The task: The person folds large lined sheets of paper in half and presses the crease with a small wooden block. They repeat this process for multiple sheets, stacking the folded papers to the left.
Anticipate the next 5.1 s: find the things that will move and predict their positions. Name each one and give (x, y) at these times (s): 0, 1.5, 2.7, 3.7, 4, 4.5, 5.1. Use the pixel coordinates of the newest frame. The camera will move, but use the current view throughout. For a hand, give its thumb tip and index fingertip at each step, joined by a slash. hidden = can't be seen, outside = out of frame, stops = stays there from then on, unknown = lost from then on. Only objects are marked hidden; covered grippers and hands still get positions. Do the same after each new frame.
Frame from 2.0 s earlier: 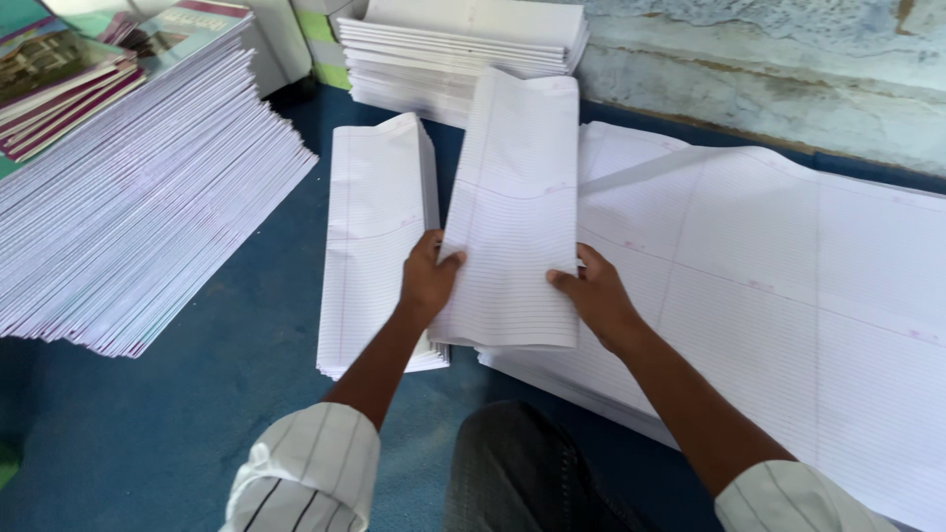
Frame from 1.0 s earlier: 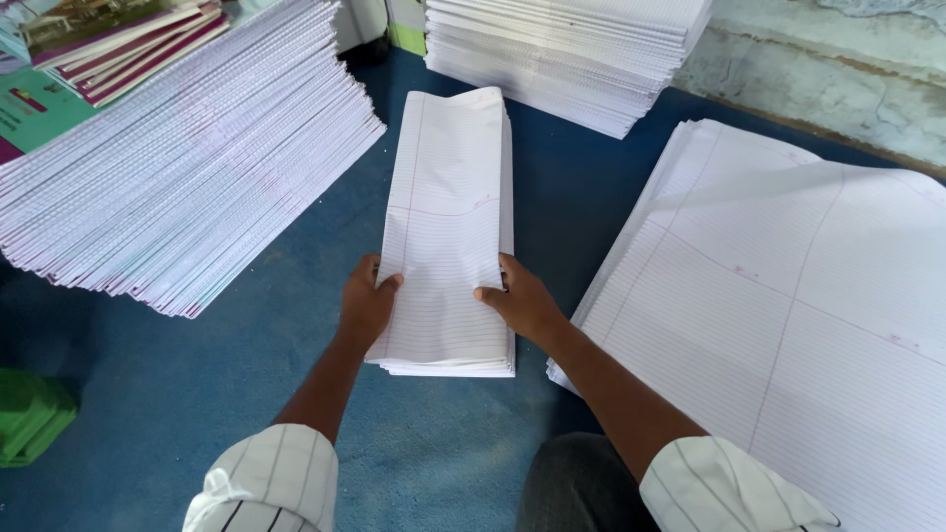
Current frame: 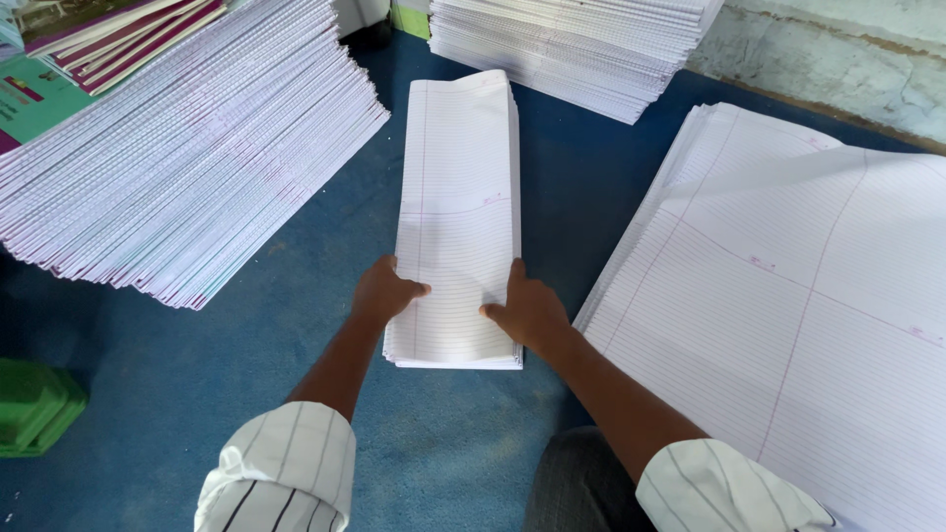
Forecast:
bunch of large lined sheets: (828, 303) (828, 303) (828, 303) (828, 303) (828, 303) outside outside
left hand: (427, 290)/(398, 265) (424, 292)/(395, 257) (673, 305)/(667, 256) (791, 416)/(784, 392) (844, 451)/(853, 442) outside outside
right hand: (483, 309)/(520, 267) (489, 312)/(535, 267) (727, 278)/(751, 264) outside outside outside outside

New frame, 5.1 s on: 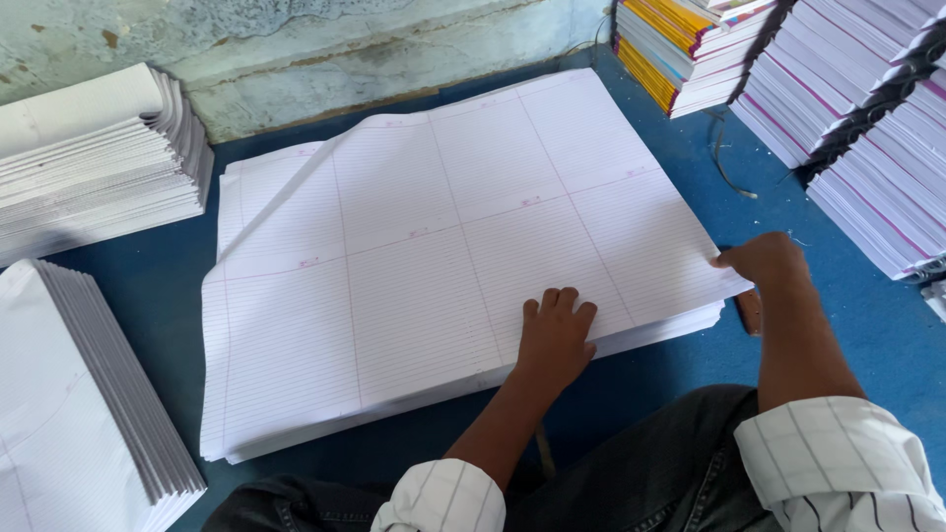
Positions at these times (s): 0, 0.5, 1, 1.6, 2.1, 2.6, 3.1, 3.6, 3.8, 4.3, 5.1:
left hand: (591, 350)/(589, 309) (647, 339)/(624, 295) (707, 292)/(682, 278) (687, 282)/(684, 288) (685, 284)/(683, 291) (683, 283)/(683, 292) (682, 285)/(682, 293) (676, 276)/(672, 280) (665, 266)/(652, 256) (656, 262)/(634, 249) (629, 227)/(639, 236)
right hand: (715, 264)/(752, 260) (733, 211)/(726, 246) (743, 194)/(717, 235) (742, 205)/(730, 242) (734, 203)/(731, 229) (721, 211)/(722, 236) (726, 203)/(715, 249) (711, 251)/(718, 260) (712, 254)/(717, 256) (721, 263)/(726, 283) (718, 282)/(742, 305)

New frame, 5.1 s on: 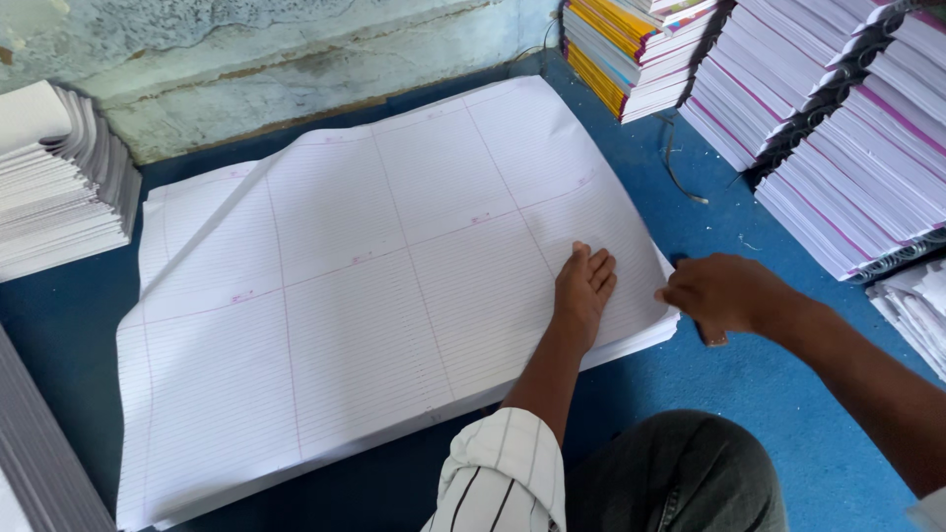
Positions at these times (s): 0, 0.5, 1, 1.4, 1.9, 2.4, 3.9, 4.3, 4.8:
left hand: (577, 244)/(589, 250) (558, 226)/(577, 233) (538, 212)/(562, 219) (532, 206)/(556, 212) (554, 175)/(568, 193) (577, 189)/(549, 197) (589, 191)/(572, 191) (586, 195)/(578, 191) (580, 199)/(578, 191)
right hand: (666, 295)/(690, 316) (657, 331)/(661, 325) (669, 326)/(664, 325) (669, 327)/(657, 325) (671, 329)/(658, 328) stops

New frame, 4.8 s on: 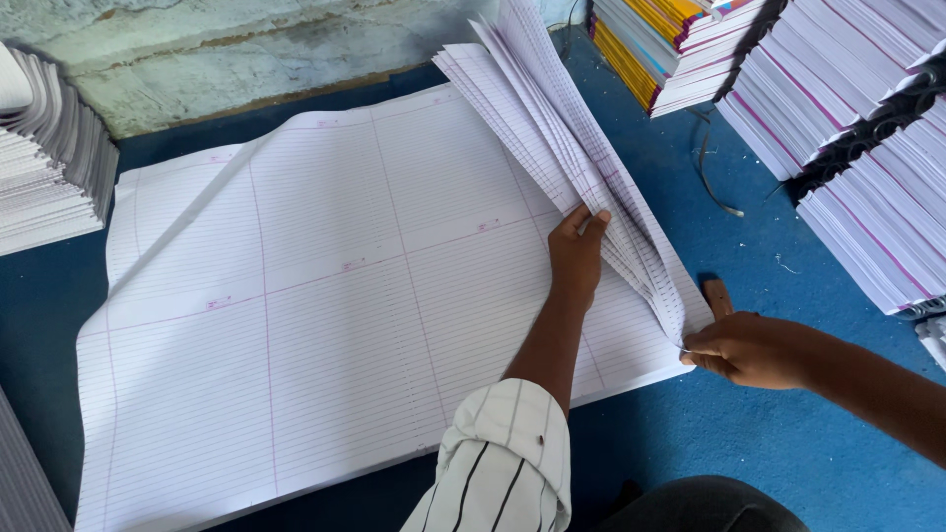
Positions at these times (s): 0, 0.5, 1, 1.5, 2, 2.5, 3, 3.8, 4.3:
left hand: (606, 213)/(603, 202) (605, 226)/(601, 193) (615, 212)/(603, 203) (604, 215)/(612, 223) (595, 212)/(602, 223) (585, 205)/(534, 200) (598, 214)/(570, 204) (651, 344)/(671, 376) (500, 381)/(523, 374)
right hand: (693, 368)/(682, 367) (692, 367)/(680, 365) (695, 369)/(681, 364) (694, 368)/(688, 365) (654, 252)/(663, 248) (641, 222)/(645, 229) (664, 256)/(675, 238) (681, 249)/(685, 221) (685, 249)/(692, 215)

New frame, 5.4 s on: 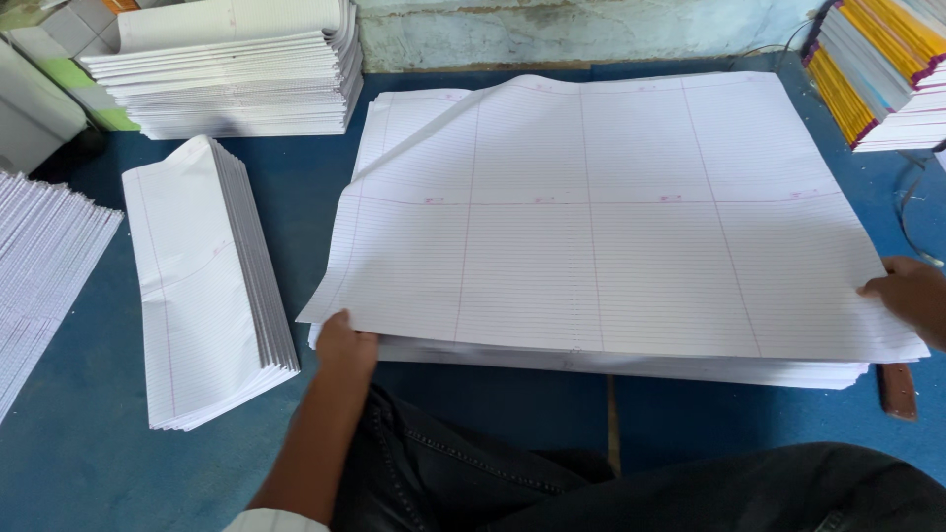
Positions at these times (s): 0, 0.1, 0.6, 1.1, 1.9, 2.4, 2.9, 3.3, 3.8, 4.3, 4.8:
bunch of large lined sheets: (590, 204) (589, 204) (594, 204) (593, 205) (591, 207) (593, 209) (622, 208) (648, 209) (696, 205) (691, 209) (633, 208)
left hand: (345, 308)/(358, 303) (329, 308)/(343, 302) (324, 272)/(331, 291) (335, 248)/(336, 266) (340, 223)/(348, 236) (335, 225)/(336, 233) (366, 227)/(368, 232) (391, 230)/(392, 233) (439, 229)/(440, 236) (448, 229)/(446, 238) (455, 231)/(447, 238)
right hand: (861, 289)/(868, 276) (861, 290)/(875, 279) (859, 286)/(866, 304) (870, 228)/(871, 241) (849, 220)/(853, 229) (853, 222)/(859, 231) (896, 204)/(904, 214) (914, 141)/(921, 153) (878, 116)/(890, 130) (726, 156)/(736, 169) (655, 193)/(665, 203)

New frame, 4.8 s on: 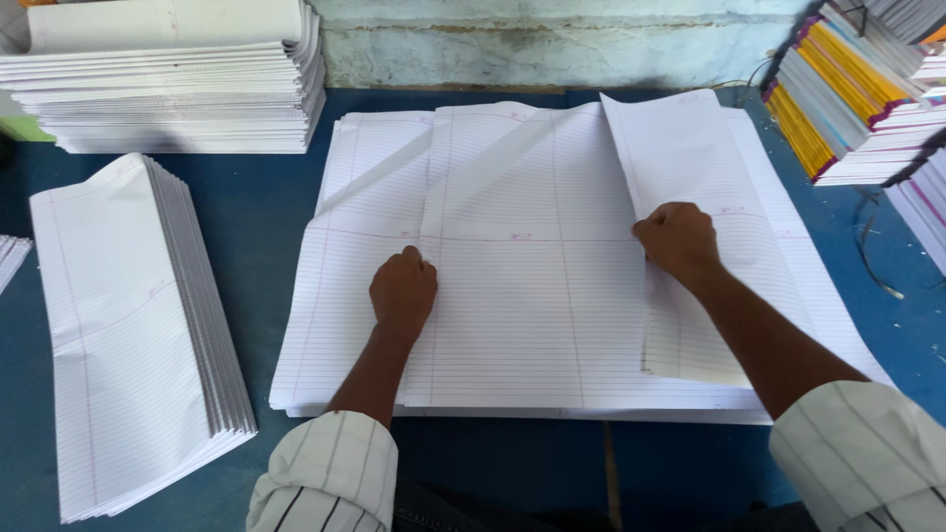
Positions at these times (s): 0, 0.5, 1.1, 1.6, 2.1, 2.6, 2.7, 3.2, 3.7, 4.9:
bunch of large lined sheets: (613, 244) (595, 237) (569, 236) (562, 235) (564, 240) (564, 241) (563, 242) (553, 242) (549, 243) (544, 242)
left hand: (426, 262)/(417, 270) (430, 264)/(435, 264) (470, 253)/(440, 277) (450, 260)/(441, 267) (452, 258)/(446, 262) (448, 259)/(439, 263) (447, 261)/(438, 265) (434, 259)/(425, 263) (431, 259)/(421, 262) (425, 263)/(391, 245)
right hand: (636, 228)/(645, 239) (549, 248)/(557, 259) (473, 258)/(482, 272) (448, 267)/(456, 284) (561, 250)/(566, 251) (666, 257)/(691, 247) (666, 257)/(692, 245) (655, 262)/(678, 242) (649, 265)/(674, 240) (654, 253)/(661, 225)

